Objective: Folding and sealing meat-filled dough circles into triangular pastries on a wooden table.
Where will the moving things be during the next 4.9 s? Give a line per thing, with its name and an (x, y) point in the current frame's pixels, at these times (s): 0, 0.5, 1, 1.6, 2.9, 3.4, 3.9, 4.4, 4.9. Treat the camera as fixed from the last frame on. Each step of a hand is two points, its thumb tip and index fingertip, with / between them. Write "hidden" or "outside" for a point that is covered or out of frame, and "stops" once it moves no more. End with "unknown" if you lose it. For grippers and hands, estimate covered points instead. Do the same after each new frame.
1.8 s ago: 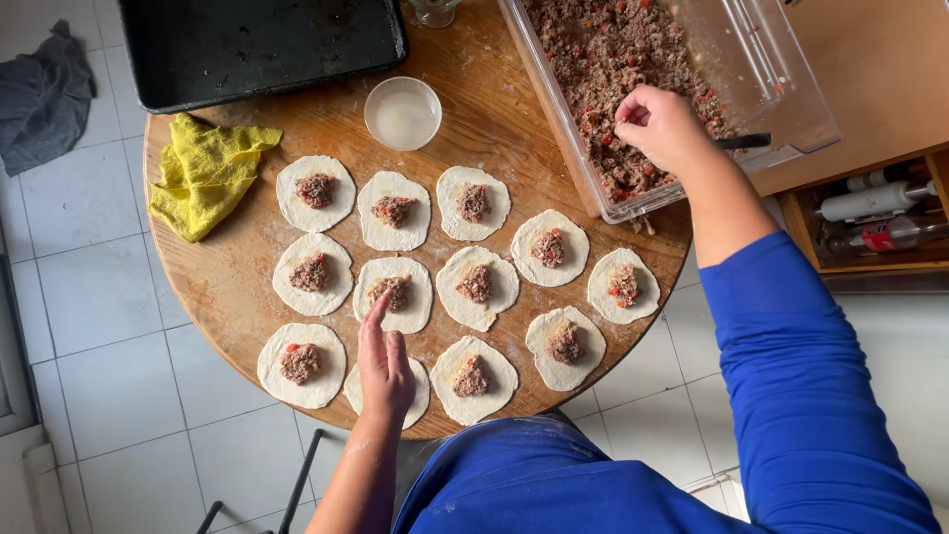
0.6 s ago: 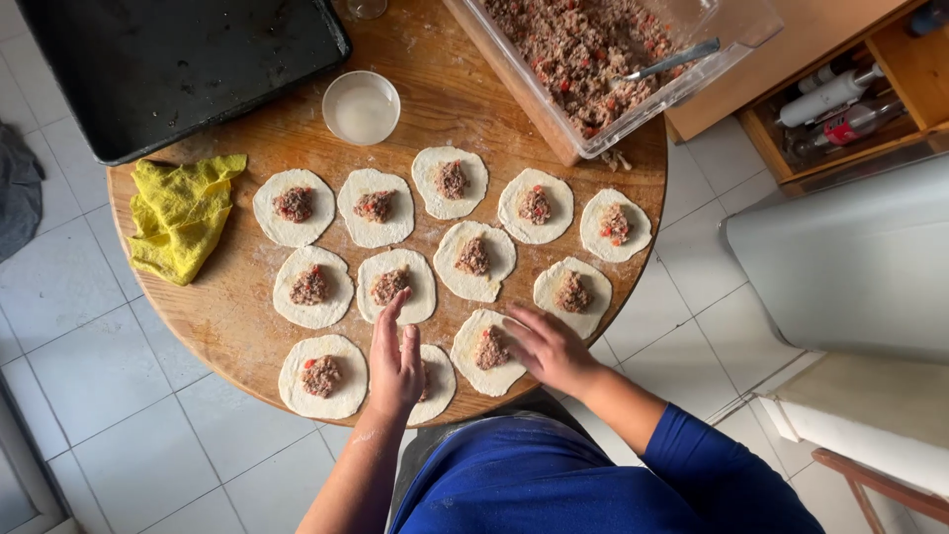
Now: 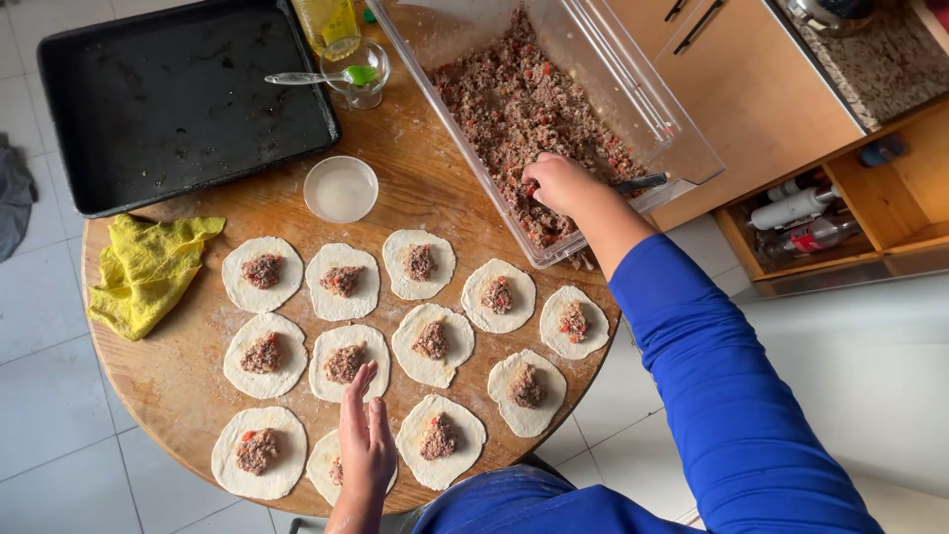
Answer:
left hand: (377, 398)/(367, 367) (384, 415)/(370, 383) (401, 422)/(385, 390) (398, 432)/(380, 402) (389, 280)/(359, 242) (383, 246)/(376, 202) (376, 239)/(368, 196) (356, 293)/(339, 247) (363, 341)/(336, 301)
right hand: (536, 197)/(526, 183) (534, 196)/(531, 190) (463, 334)/(463, 331) (460, 380)/(453, 332) (402, 275)/(400, 235) (387, 249)/(386, 206) (388, 232)/(395, 197) (566, 178)/(565, 175) (554, 195)/(551, 191)

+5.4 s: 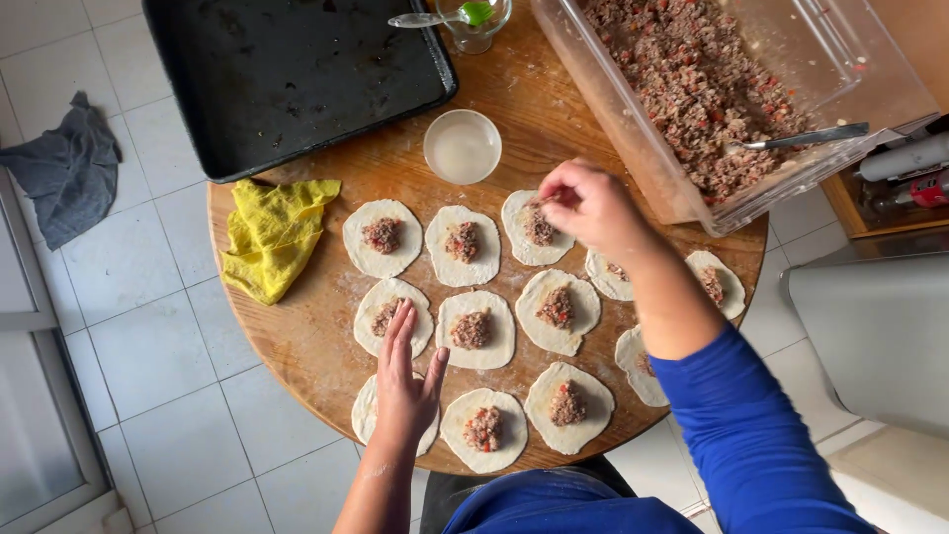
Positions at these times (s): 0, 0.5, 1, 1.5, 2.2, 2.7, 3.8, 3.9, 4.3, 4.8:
left hand: (445, 351)/(414, 310) (368, 362)/(336, 320) (377, 347)/(348, 302) (395, 342)/(372, 297) (417, 361)/(390, 312) (338, 350)/(312, 297) (367, 220)/(396, 170) (366, 212)/(398, 164) (359, 198)/(397, 163) (357, 199)/(398, 160)
right hand: (540, 211)/(542, 202) (473, 264)/(478, 222) (519, 205)/(522, 188) (643, 194)/(640, 170) (600, 148)/(603, 133) (412, 206)/(413, 197) (368, 216)/(394, 182) (369, 215)/(397, 184) (349, 198)/(383, 169) (356, 178)/(384, 155)

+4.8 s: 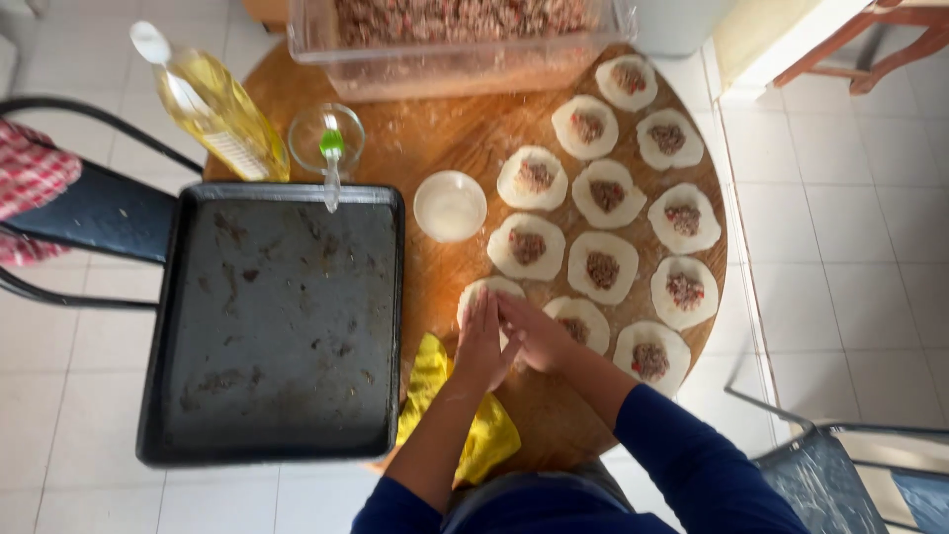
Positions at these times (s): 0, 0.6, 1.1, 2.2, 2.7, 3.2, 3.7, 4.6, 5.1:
meat-filled dough circle: (488, 301) (488, 301) (488, 301) (488, 301) (488, 301) (488, 301) (490, 307) (503, 309) (506, 309)
left hand: (524, 335)/(490, 292) (522, 356)/(473, 299) (470, 331)/(443, 296) (469, 330)/(447, 304) (464, 327)/(441, 302) (457, 313)/(443, 302) (465, 308)/(451, 296) (489, 320)/(484, 315) (499, 314)/(498, 302)
right hand: (504, 332)/(492, 299) (536, 331)/(533, 295) (506, 287)/(503, 246) (538, 329)/(518, 306) (540, 325)/(517, 302) (459, 255)/(459, 218) (528, 312)/(509, 292) (514, 297)/(522, 291) (515, 295)/(519, 291)

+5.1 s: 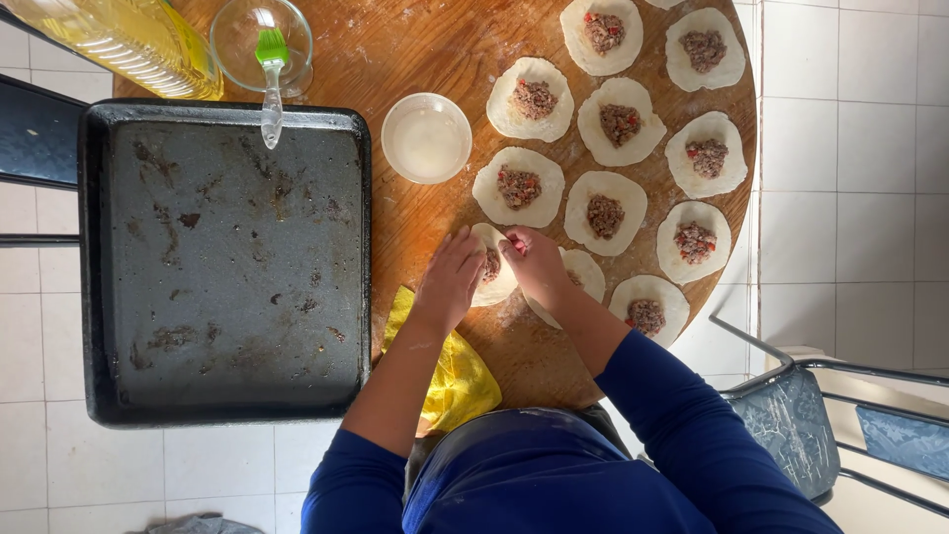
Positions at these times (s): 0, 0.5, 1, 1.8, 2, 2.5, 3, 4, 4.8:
meat-filled dough circle: (491, 264) (478, 273) (488, 271) (470, 275) stops
left hand: (482, 267)/(482, 254) (477, 274)/(475, 236) (498, 294)/(499, 247) (477, 331)/(448, 290) (473, 337)/(444, 299) (457, 332)/(430, 293) (461, 335)/(447, 300) (445, 343)/(428, 314) (463, 314)/(473, 298)
right hand: (501, 245)/(505, 239) (482, 295)/(474, 270) (500, 317)/(505, 280) (461, 217)/(462, 173) (425, 200)/(435, 157) (460, 332)/(448, 294) (481, 349)/(487, 297) (438, 239)/(439, 198) (497, 307)/(490, 295)

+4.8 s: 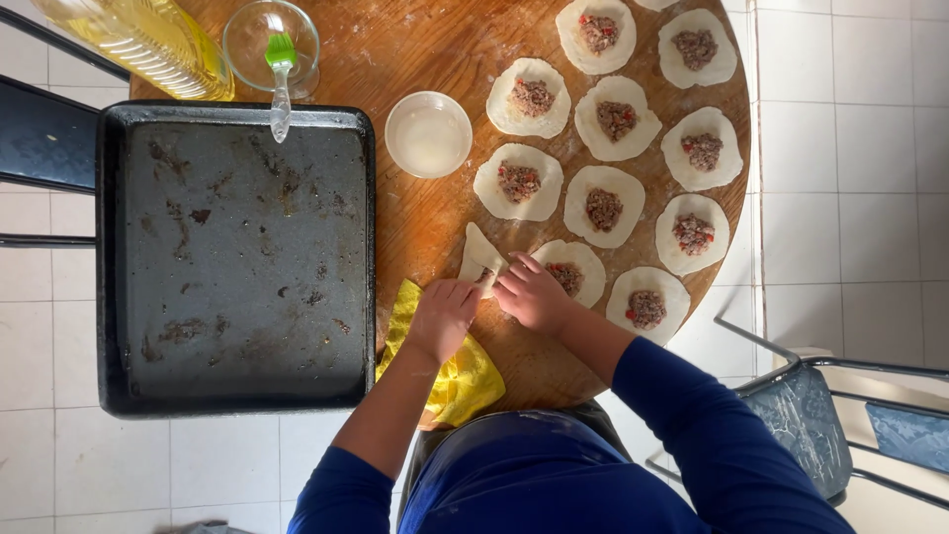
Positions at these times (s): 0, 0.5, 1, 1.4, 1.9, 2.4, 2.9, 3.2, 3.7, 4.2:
meat-filled dough circle: (482, 264) (484, 260) (475, 253) (477, 247) (501, 259) (494, 231) stops
left hand: (470, 304)/(479, 289) (479, 298)/(478, 294) (457, 276)/(449, 277) (456, 263)/(448, 236) (501, 261)/(485, 232) (496, 256)/(471, 221) (478, 243)/(453, 211) (474, 234)/(460, 205) (518, 225)/(492, 180) (517, 225)/(481, 183)
right hand: (502, 298)/(496, 286) (500, 293)/(503, 289) (485, 272)/(482, 262) (478, 260)/(496, 253) (507, 300)/(507, 269) (519, 274)/(512, 251) (434, 195)/(431, 144) (478, 177)/(466, 142) (535, 200)/(524, 157) (529, 179)/(515, 145)

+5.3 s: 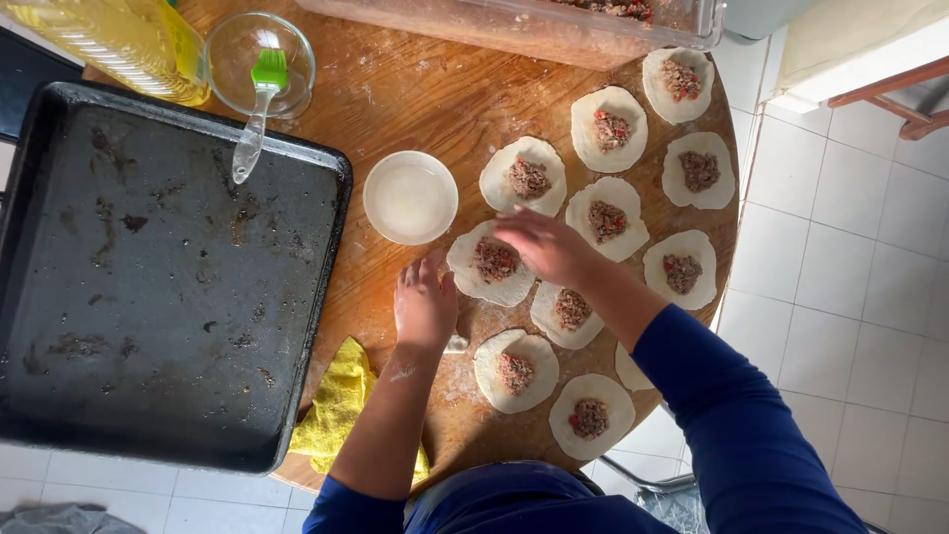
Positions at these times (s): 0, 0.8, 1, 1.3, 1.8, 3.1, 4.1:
meat-filled dough circle: (492, 263) (492, 263) (492, 263) (492, 263) (498, 266) (501, 268) (516, 277)
left hand: (449, 275)/(438, 253) (522, 296)/(478, 254) (535, 298)/(492, 250) (488, 273)/(466, 246) (465, 257)/(455, 262) (500, 275)/(495, 236) (520, 279)/(522, 240)
right hand: (511, 244)/(494, 232) (523, 299)/(523, 255) (519, 299)/(512, 255) (520, 287)/(510, 248) (518, 248)/(526, 232) (508, 261)/(509, 255) (517, 313)/(529, 273)

